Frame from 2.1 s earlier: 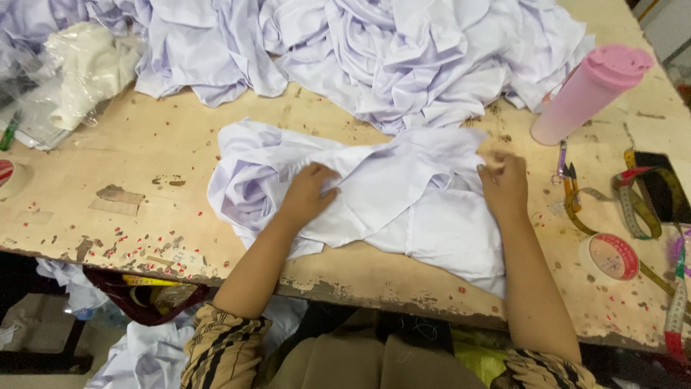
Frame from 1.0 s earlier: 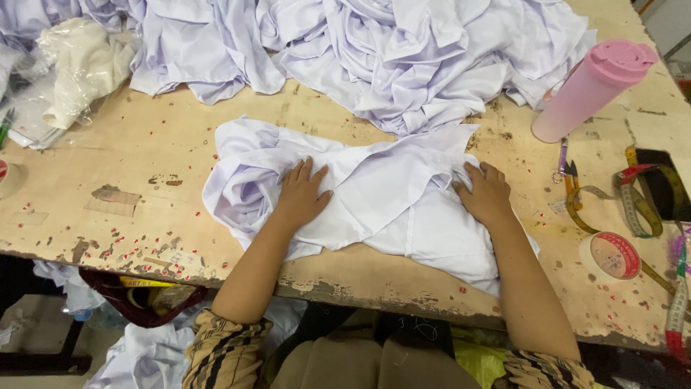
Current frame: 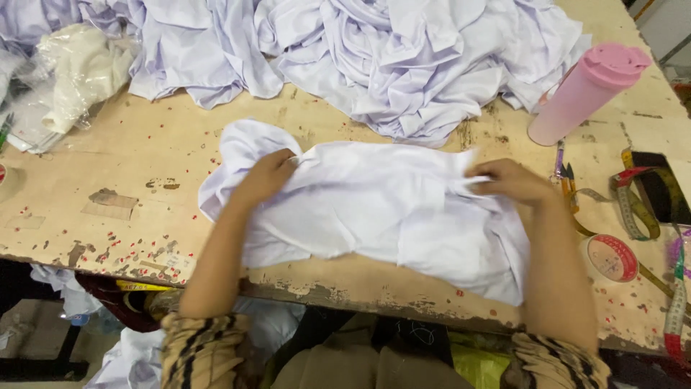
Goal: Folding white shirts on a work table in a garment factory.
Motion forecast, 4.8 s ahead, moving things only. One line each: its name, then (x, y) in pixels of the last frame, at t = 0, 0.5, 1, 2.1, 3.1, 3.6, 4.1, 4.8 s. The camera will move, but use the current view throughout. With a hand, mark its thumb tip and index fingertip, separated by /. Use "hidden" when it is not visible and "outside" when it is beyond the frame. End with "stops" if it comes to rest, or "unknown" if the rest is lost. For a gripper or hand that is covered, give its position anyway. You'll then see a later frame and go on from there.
white shirt: (373, 205) (394, 180) (326, 179) (325, 237) (395, 183) (375, 180) (368, 174) (382, 205)
left hand: (296, 166)/(296, 154) (279, 112)/(264, 99) (213, 29)/(226, 37) (371, 185)/(387, 156) (348, 277)/(352, 262) (341, 210)/(327, 184) (225, 118)/(228, 108) (288, 223)/(285, 222)
right hand: (469, 184)/(466, 175) (528, 103)/(543, 115) (338, 218)/(330, 189) (387, 188)/(389, 166) (535, 93)/(534, 108) (505, 148)/(505, 160) (512, 131)/(505, 140) (497, 153)/(497, 161)

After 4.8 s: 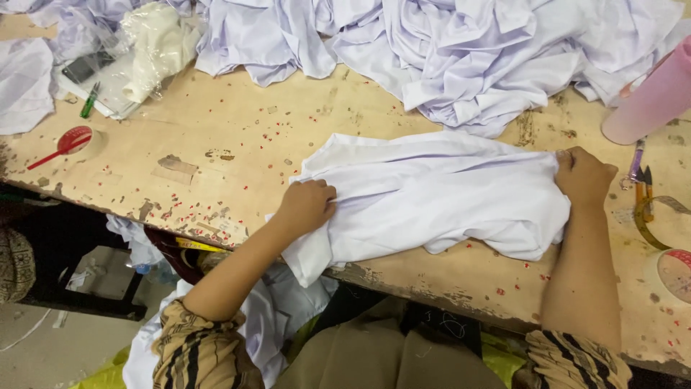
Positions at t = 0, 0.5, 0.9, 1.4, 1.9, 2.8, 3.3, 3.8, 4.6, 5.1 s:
white shirt: (426, 197) (425, 196) (449, 109) (448, 161) (438, 177) (378, 178) (411, 162) (404, 182) (398, 185) (413, 165)
left hand: (332, 205)/(328, 204) (335, 144)/(335, 129) (273, 30)/(265, 28) (298, 100)/(291, 103) (300, 202)/(305, 202) (321, 79)/(307, 53) (287, 128)/(300, 107) (344, 169)/(340, 158) (326, 165)/(330, 172) (325, 164)/(323, 151)
right hand: (564, 153)/(562, 161) (562, 153)/(559, 158) outside (634, 139)/(636, 115) (585, 237)/(561, 232) (485, 164)/(495, 143) (533, 239)/(521, 216) (453, 145)/(449, 133) (428, 98)/(434, 88) (458, 218)/(472, 192)

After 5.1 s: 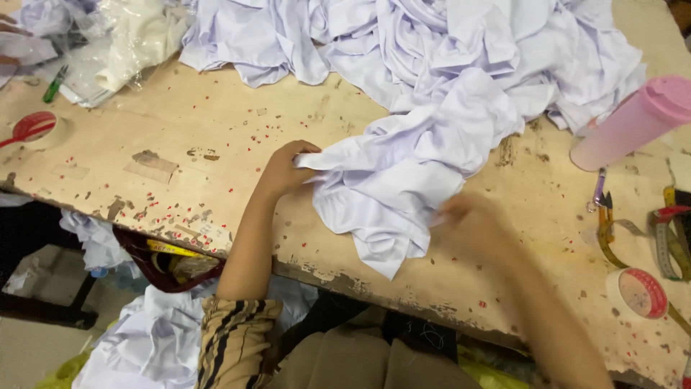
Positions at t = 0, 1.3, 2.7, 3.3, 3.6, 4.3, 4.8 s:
white shirt: (405, 173) (433, 165) (445, 161) (442, 164) (443, 162) (440, 171) (429, 181)
left hand: (318, 168)/(316, 156) (366, 176)/(370, 164) (376, 156)/(361, 114) (397, 181)/(393, 161) (370, 171)/(385, 140) (359, 148)/(357, 137) (333, 135)/(336, 128)
right hand: (445, 225)/(458, 201) (507, 177)/(504, 173) (416, 165)/(417, 163) (406, 166)/(410, 158) (418, 164)/(423, 160) (495, 135)/(491, 133) (495, 201)/(495, 182)

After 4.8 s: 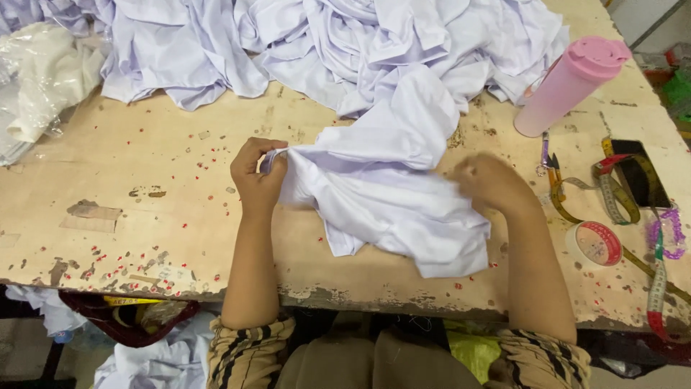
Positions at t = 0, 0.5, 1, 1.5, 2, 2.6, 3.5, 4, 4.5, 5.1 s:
white shirt: (389, 184) (380, 183) (385, 194) (382, 194) (383, 187) (383, 209) (339, 222) (332, 222) (347, 214) (349, 214)
left hand: (282, 155)/(284, 148) (272, 144)/(274, 128) (280, 143)/(284, 133) (273, 142)/(277, 134) (273, 142)/(275, 138) (355, 191)/(357, 180) (327, 164)/(329, 159) (331, 164)/(332, 159) (327, 157)/(328, 152) (328, 156)/(327, 152)
right hand: (455, 191)/(453, 172) (461, 113)/(449, 101) (427, 144)/(421, 135) (415, 224)/(415, 211) (433, 164)/(437, 151) (403, 193)/(402, 175) (424, 188)/(429, 152) (405, 186)/(404, 164) (446, 194)/(453, 181) (441, 178)/(451, 179)

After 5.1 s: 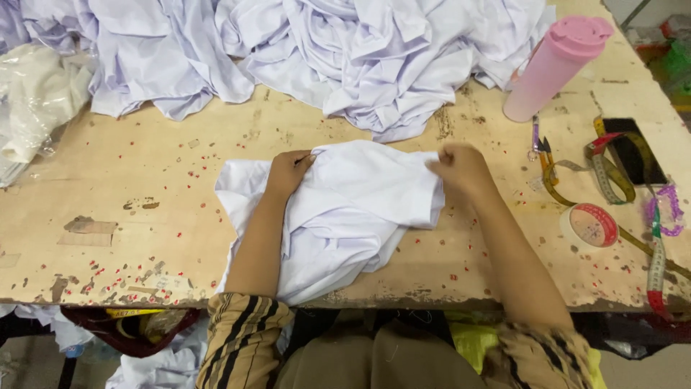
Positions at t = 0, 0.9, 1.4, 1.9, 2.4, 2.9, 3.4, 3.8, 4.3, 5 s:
white shirt: (340, 211) (331, 198) (352, 209) (349, 207) (333, 189) (342, 190) (319, 191) (314, 203) (357, 193) (401, 195)
left hand: (316, 155)/(315, 151) (285, 132)/(282, 124) (312, 132)/(311, 129) (317, 140)/(316, 139) (307, 131)/(310, 122) (311, 134)/(312, 122) (282, 199)/(279, 185) (310, 133)/(305, 116) (329, 132)/(322, 111) (339, 245)/(332, 241)
right hand: (428, 169)/(439, 168) (450, 156)/(454, 142) (461, 155)/(460, 121) (433, 200)/(443, 176) (289, 275)/(262, 262) (444, 127)/(449, 121) (361, 151)/(364, 131) (319, 219)/(305, 182) (353, 225)/(344, 183) (387, 234)/(404, 200)

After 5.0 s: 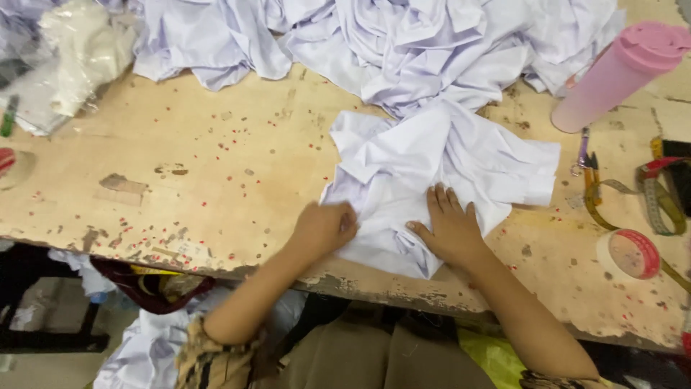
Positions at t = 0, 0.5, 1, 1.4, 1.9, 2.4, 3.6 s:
white shirt: (426, 184) (418, 190) (422, 183) (415, 190) (388, 179) (345, 177) (336, 171)
left hand: (357, 227)/(351, 223) (364, 209)/(358, 206) (346, 199)/(349, 202) (328, 185)/(329, 191) (357, 173)/(354, 140) (390, 174)/(389, 162) (419, 181)/(421, 178)
right hand: (408, 222)/(429, 190) (364, 181)/(358, 163) (351, 189)/(350, 188) (396, 156)/(390, 157) (521, 173)/(529, 209) (502, 185)/(494, 206) (475, 199)/(497, 183)

